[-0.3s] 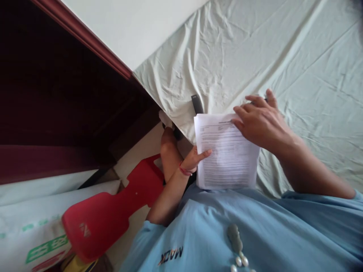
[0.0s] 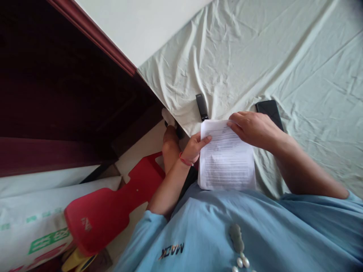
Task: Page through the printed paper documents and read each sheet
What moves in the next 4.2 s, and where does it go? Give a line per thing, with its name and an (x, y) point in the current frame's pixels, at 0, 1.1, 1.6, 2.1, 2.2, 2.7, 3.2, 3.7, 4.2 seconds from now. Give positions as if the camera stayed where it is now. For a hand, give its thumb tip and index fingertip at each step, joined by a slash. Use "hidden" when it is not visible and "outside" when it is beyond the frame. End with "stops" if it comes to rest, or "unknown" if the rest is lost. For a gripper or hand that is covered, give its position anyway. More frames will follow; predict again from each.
stack of printed paper sheets: (227, 154) (227, 114) (232, 114) (230, 143) (231, 145) (237, 153) (237, 152) (238, 154) (232, 154)
right hand: (228, 123)/(230, 126) (244, 128)/(241, 115) (254, 118)/(244, 113) (250, 125)/(254, 113) (253, 116)/(256, 96) (227, 118)/(222, 119) (218, 122)/(206, 114) (219, 121)/(210, 120) (215, 118)/(219, 125)

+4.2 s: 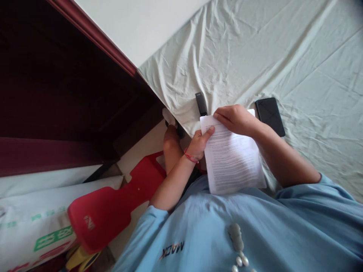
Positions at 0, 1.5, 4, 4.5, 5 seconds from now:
stack of printed paper sheets: (232, 152) (231, 152) (230, 145) (229, 147) (215, 152)
left hand: (215, 126)/(218, 131) (212, 124)/(213, 130) (207, 126)/(206, 130) (208, 127)/(207, 130) (188, 141)/(188, 142)
right hand: (214, 115)/(218, 123) (212, 116)/(204, 115) (185, 100)/(184, 95) (186, 92)/(186, 89) (246, 115)/(243, 109)

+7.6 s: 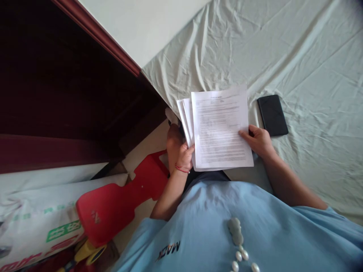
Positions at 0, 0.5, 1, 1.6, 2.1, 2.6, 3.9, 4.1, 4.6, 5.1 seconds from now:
stack of printed paper sheets: (218, 130) (219, 126) (221, 123) (221, 122) (218, 127) (216, 128) (222, 122) (221, 122) (221, 121) (219, 124)
left hand: (201, 144)/(197, 137) (194, 139)/(188, 134) (191, 139)/(189, 138) (189, 139)/(188, 138) (192, 139)/(191, 136) (193, 139)/(192, 137) (189, 138)/(188, 137) (187, 138)/(187, 136) (187, 136)/(189, 133) (191, 139)/(192, 134)
right hand: (240, 132)/(247, 138) (243, 130)/(244, 133) (245, 129)/(245, 129) (247, 128)/(246, 128) (240, 131)/(243, 134) (239, 131)/(245, 135) (246, 127)/(249, 128) (247, 127)/(249, 128) (246, 126)/(249, 128) (244, 129)/(246, 129)

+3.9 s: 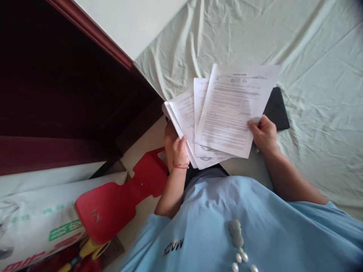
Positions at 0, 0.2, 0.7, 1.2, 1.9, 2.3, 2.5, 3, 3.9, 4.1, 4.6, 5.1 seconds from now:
stack of printed paper sheets: (221, 117) (221, 117) (221, 117) (219, 120) (219, 122) (219, 122) (219, 122) (219, 122) (218, 126) (217, 126) (218, 126) (214, 129)
left hand: (187, 135)/(187, 134) (186, 135)/(186, 133) (186, 133)/(187, 130) (190, 136)/(190, 131) (189, 135)/(192, 132) stops
right hand: (247, 122)/(249, 123) (247, 122)/(250, 123) (247, 121)/(250, 123) (245, 124)/(246, 124) (242, 125)/(246, 127) (242, 126)/(246, 128) (241, 126)/(245, 128) (243, 124)/(249, 129) (242, 129)/(248, 132) (242, 129)/(246, 131) (241, 130)/(246, 132) (242, 128)/(243, 120)

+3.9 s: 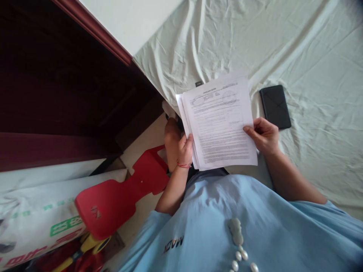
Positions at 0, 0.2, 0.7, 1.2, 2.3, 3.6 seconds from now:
right hand: (243, 128)/(248, 130) (243, 128)/(247, 130) (241, 128)/(247, 131) (242, 126)/(243, 118) (247, 122)/(250, 125) (240, 127)/(244, 130)

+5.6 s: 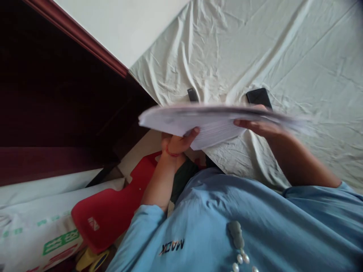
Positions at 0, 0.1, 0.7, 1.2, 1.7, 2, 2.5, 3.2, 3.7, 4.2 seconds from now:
stack of printed paper sheets: (216, 125) (220, 114) (223, 141) (224, 144) (228, 143) (227, 143) (227, 145) stops
left hand: (197, 121)/(196, 121) (203, 131)/(198, 122) (198, 124)/(203, 122) (204, 126)/(207, 125) (207, 125)/(210, 123) (209, 125)/(213, 126) (212, 126)/(214, 128) (213, 128)/(215, 126) (212, 129)/(214, 130) (210, 127)/(213, 129)
right hand: (235, 125)/(230, 120) (240, 117)/(234, 115) (237, 130)/(234, 137) (242, 118)/(250, 96) (205, 107)/(194, 106) (205, 110)/(192, 104) (203, 106)/(193, 106) (205, 106)/(194, 104) (203, 108)/(195, 111) (202, 107)/(199, 112)

